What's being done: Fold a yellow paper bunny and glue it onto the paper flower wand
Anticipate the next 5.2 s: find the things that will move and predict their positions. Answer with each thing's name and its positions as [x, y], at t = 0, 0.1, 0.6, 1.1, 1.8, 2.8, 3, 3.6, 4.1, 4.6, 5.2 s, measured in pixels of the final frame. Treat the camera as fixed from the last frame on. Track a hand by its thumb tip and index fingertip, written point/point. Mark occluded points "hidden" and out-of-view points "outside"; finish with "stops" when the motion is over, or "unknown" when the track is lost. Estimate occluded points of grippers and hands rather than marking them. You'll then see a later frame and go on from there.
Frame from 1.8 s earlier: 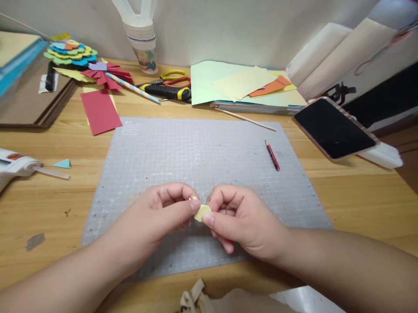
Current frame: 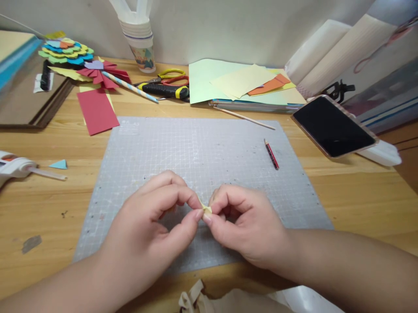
yellow paper bunny: [206, 210] [207, 213] [202, 213] [200, 199] [191, 203] [201, 195] [200, 196] [201, 197] [203, 195] [200, 196] [198, 193]
left hand: [195, 209]/[200, 218] [199, 210]/[200, 222] [203, 207]/[192, 222] [203, 200]/[195, 208] [198, 201]/[189, 208] [198, 196]/[193, 207] [199, 201]/[192, 210] [202, 204]/[193, 215] [202, 200]/[198, 208] [208, 200]/[200, 207] [207, 197]/[195, 204]
right hand: [199, 222]/[214, 222] [195, 228]/[214, 225] [189, 233]/[213, 220] [196, 211]/[211, 212] [189, 224]/[200, 217] [199, 203]/[209, 211] [197, 204]/[207, 212] [195, 206]/[206, 212] [196, 207]/[207, 215] [195, 208]/[207, 218] [190, 209]/[200, 213]

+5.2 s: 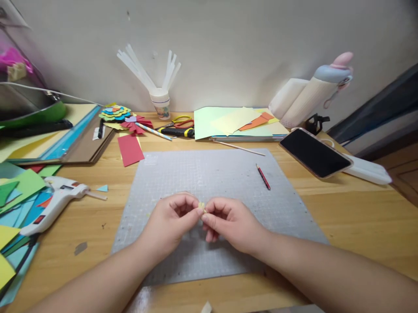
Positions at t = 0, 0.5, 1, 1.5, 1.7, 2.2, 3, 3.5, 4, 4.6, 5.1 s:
yellow paper bunny: [202, 207] [212, 191] [212, 199] stops
black marker pen: [101, 129] [101, 129] [101, 124] [177, 164] [232, 192] [299, 147] [249, 181] [248, 185] [244, 184] [239, 174] [241, 182]
black marker cap: [100, 135] [100, 135] [132, 156] [177, 186] [201, 202] [189, 181] [185, 188] stops
left hand: [207, 208]/[200, 214] [158, 151]/[152, 150] [114, 131]/[107, 128] unknown
right hand: [195, 216]/[204, 222] [215, 191]/[218, 198] [219, 194]/[221, 199] [221, 177]/[219, 172] [222, 190]/[220, 196] [281, 144]/[283, 153] [226, 189]/[226, 187] [225, 194]/[228, 197] [224, 195]/[227, 198] [225, 186]/[230, 191] [225, 194]/[227, 198]

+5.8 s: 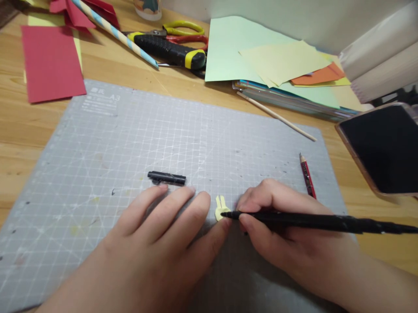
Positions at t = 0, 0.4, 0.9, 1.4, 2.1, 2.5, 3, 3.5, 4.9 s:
black marker pen: [320, 223] [333, 200] [324, 217] [324, 217] [325, 222] [326, 224] [328, 203] [326, 226] [344, 190]
left hand: [210, 249]/[227, 222] [214, 256]/[228, 226] [213, 254]/[227, 224] [210, 257]/[225, 225] [209, 252]/[227, 224] [202, 254]/[224, 224] [206, 255]/[225, 225] [198, 254]/[225, 225] [200, 218]/[213, 218]
right hand: [243, 214]/[249, 229] [256, 202]/[270, 215] [251, 212]/[260, 222] [250, 212]/[258, 222] [248, 216]/[258, 227] [248, 217]/[261, 230] [253, 209]/[269, 219] [249, 219]/[259, 231] [274, 189]/[296, 202]

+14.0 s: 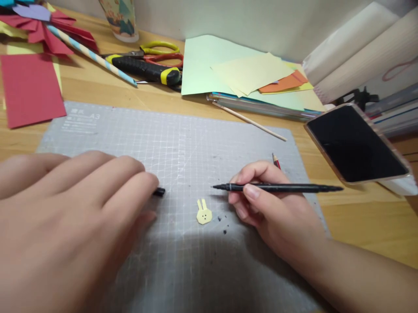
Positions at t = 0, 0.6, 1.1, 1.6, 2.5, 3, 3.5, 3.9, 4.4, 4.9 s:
yellow paper bunny: [204, 214] [204, 214] [204, 214] [204, 214] [204, 214] [204, 214] [204, 214] [204, 214] [199, 232] [193, 235]
black marker pen: [278, 188] [292, 199] [280, 215] hidden hidden hidden hidden hidden hidden hidden
black marker cap: [161, 198] [176, 207] [183, 213] [185, 232] hidden hidden hidden hidden hidden hidden
right hand: [237, 185]/[241, 186] [257, 193]/[259, 197] [238, 223]/[244, 213] [252, 249]/[249, 231] unknown

